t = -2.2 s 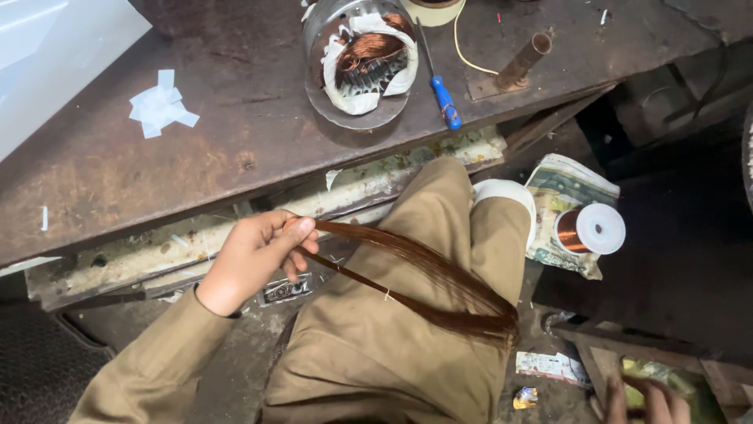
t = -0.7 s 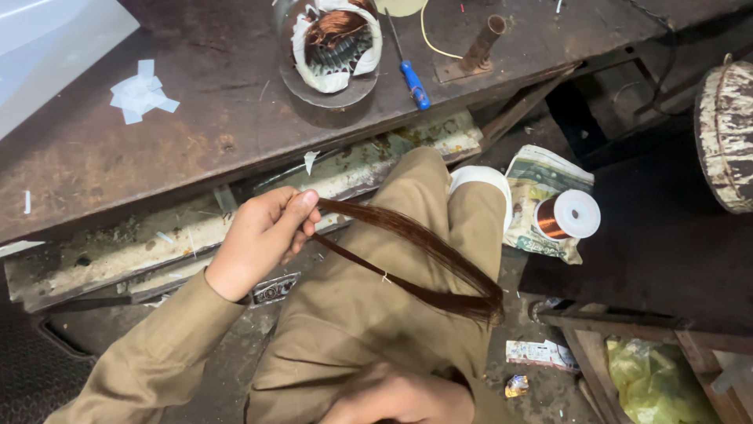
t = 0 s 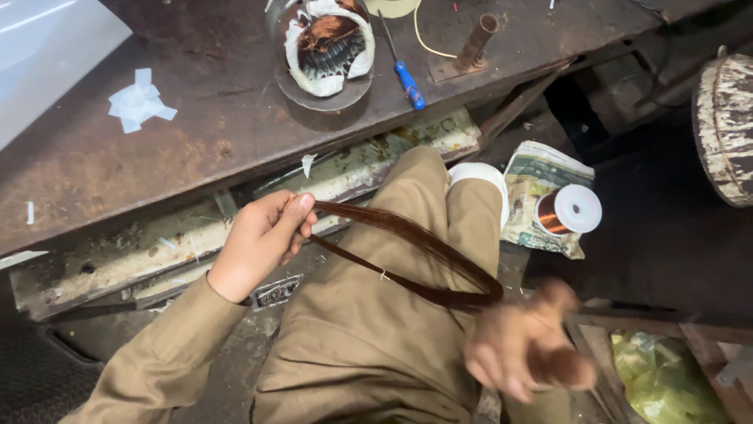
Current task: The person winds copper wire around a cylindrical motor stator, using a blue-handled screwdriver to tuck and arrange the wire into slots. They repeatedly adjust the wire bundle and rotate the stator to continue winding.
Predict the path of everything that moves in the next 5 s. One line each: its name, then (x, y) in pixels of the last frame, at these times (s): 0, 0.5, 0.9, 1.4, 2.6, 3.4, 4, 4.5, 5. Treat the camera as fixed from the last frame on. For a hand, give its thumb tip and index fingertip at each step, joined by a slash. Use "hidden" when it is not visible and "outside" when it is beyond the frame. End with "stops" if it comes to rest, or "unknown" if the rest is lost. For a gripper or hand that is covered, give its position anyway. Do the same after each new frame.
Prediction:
copper wire coil: (409, 251) (410, 247) (411, 255) (414, 261) (390, 286) (398, 293) (301, 242) (349, 273) (337, 195)
left hand: (307, 201)/(311, 226) (319, 200)/(323, 224) (312, 205)/(315, 229) (316, 218)/(316, 245) (311, 289)/(300, 298) (322, 298)/(311, 302) (288, 235)/(312, 259) (276, 172)/(289, 224) outside
right hand: (601, 398)/(550, 316) (395, 287)/(391, 275) (600, 265)/(586, 249) (556, 310)/(566, 289) (456, 175)/(477, 135) outside (311, 264)/(293, 213) (345, 231)/(327, 176) (366, 156)/(346, 132)

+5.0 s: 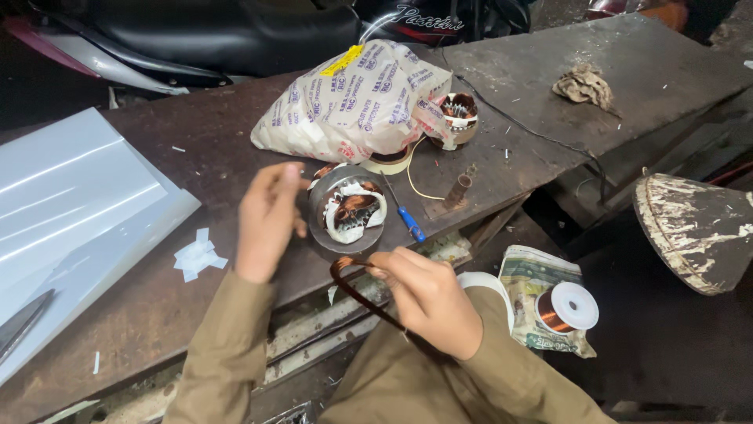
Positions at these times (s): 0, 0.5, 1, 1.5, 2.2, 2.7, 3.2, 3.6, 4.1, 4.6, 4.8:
copper wire coil: (371, 306) (379, 282) (384, 301) (354, 236) (382, 268) (383, 267) (386, 261) (379, 257) (395, 283) (398, 291) (396, 296)
left hand: (291, 172)/(303, 172) (335, 150)/(329, 161) (320, 192)/(326, 195) (329, 203)/(337, 200) (322, 195)/(329, 183) (319, 199)/(331, 187) (320, 198)/(330, 183) (322, 197)/(331, 183) (324, 195)/(330, 183) (325, 197)/(335, 180) (325, 194)/(336, 179)
right hand: (388, 274)/(374, 260) (381, 241)/(373, 233) (369, 222)/(369, 216) (367, 226)/(368, 218) (380, 230)/(369, 217) (385, 232)/(369, 216) (385, 231)/(373, 219) (381, 230)/(373, 220) (375, 224)/(373, 218) (371, 221)/(372, 215) (370, 224)/(366, 218)

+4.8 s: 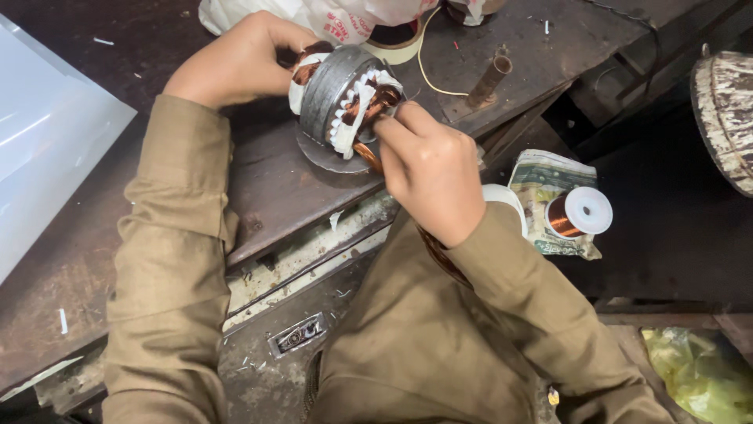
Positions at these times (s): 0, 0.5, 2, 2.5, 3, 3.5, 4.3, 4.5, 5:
copper wire coil: (426, 238) (430, 241) (369, 196) stops
left hand: (318, 92)/(333, 69) (323, 91)/(336, 72) (283, 294)/(273, 276) (388, 351)/(390, 325) (376, 325)/(373, 319) (304, 62)/(311, 47) (323, 92)/(328, 66) (322, 94)/(332, 65) (332, 79)/(328, 64)
right hand: (387, 137)/(382, 128) (393, 154)/(380, 136) (392, 342)/(385, 326) (416, 366)/(417, 344) (411, 327)/(410, 318) (400, 142)/(394, 121) (398, 146)/(392, 131) (390, 143)/(387, 132) (389, 149)/(377, 115)

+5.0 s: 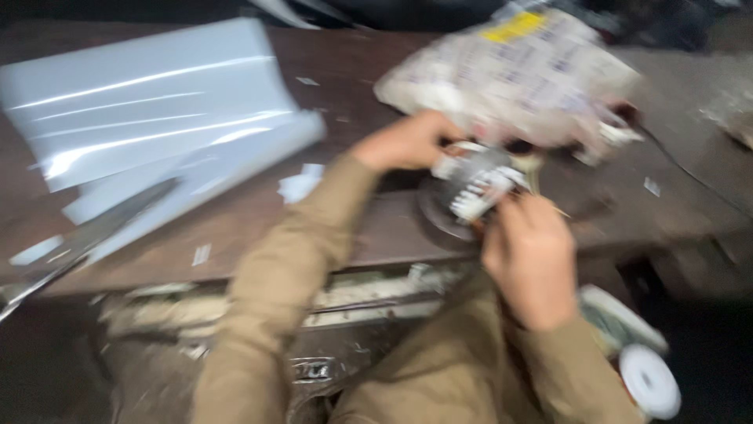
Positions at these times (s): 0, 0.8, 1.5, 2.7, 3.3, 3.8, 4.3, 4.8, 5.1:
copper wire coil: (487, 246) (487, 246) (487, 246) (487, 246) (487, 246) (487, 246) (487, 246) (487, 246) (537, 263)
left hand: (459, 162)/(459, 151) (469, 159)/(468, 153) (460, 171)/(461, 160) (457, 172)/(465, 157) (456, 168)/(458, 155) (451, 165)/(462, 149) (450, 170)/(462, 154) (444, 173)/(462, 158) (437, 166)/(463, 148)
right hand: (495, 225)/(497, 197) (498, 206)/(493, 190) (504, 221)/(506, 211) (503, 243)/(502, 221) (501, 247)/(498, 214) (501, 251)/(494, 209) (496, 245)/(489, 211) (505, 246)/(509, 214) (505, 300)/(524, 273)

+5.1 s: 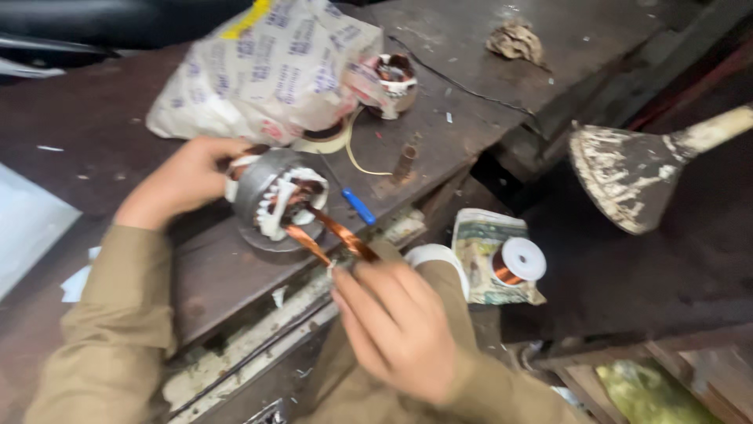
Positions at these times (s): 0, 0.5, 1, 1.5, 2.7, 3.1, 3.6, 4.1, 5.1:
copper wire coil: (347, 253) (359, 285) (357, 257) (356, 265) (381, 300) (365, 257) (380, 251) (395, 258) (405, 253)
left hand: (249, 187)/(266, 157) (245, 209)/(271, 181) (256, 200)/(273, 180) (256, 202)/(268, 188) (263, 205)/(273, 188) (272, 193)/(270, 185) (268, 199)/(269, 185) (259, 208)/(266, 195) (266, 203)/(277, 186)
right hand: (343, 299)/(339, 269) (362, 320)/(366, 296) (347, 275)/(346, 259) (335, 292)/(349, 306) (316, 206)/(292, 145) (317, 192)/(271, 159) (356, 284)/(361, 256) (313, 241)/(313, 230) (319, 234)/(312, 218)

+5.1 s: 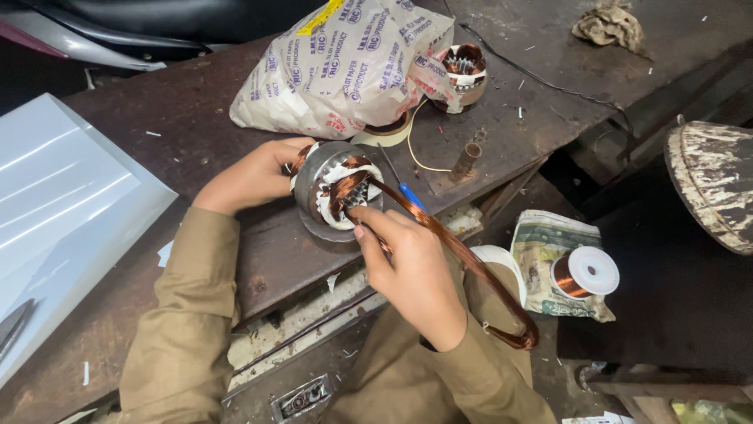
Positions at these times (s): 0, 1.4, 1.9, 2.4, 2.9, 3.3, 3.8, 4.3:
copper wire coil: (451, 257) (443, 261) (445, 272) (439, 254) stops
small white insulation strip: hidden hidden hidden hidden (166, 401) (166, 382) stops
left hand: (314, 194)/(326, 178) (303, 191)/(323, 178) (303, 186)/(327, 168) (168, 278)/(151, 258) (193, 366)/(178, 354) (167, 311)/(154, 316) (315, 355)/(316, 341) (352, 385)/(350, 368)
right hand: (361, 231)/(356, 214) (362, 237)/(350, 216) (358, 268)/(347, 231) (370, 311)/(362, 303) (370, 314)/(365, 308) (373, 313)/(367, 306) (380, 334)/(374, 316) (373, 363)/(366, 349)

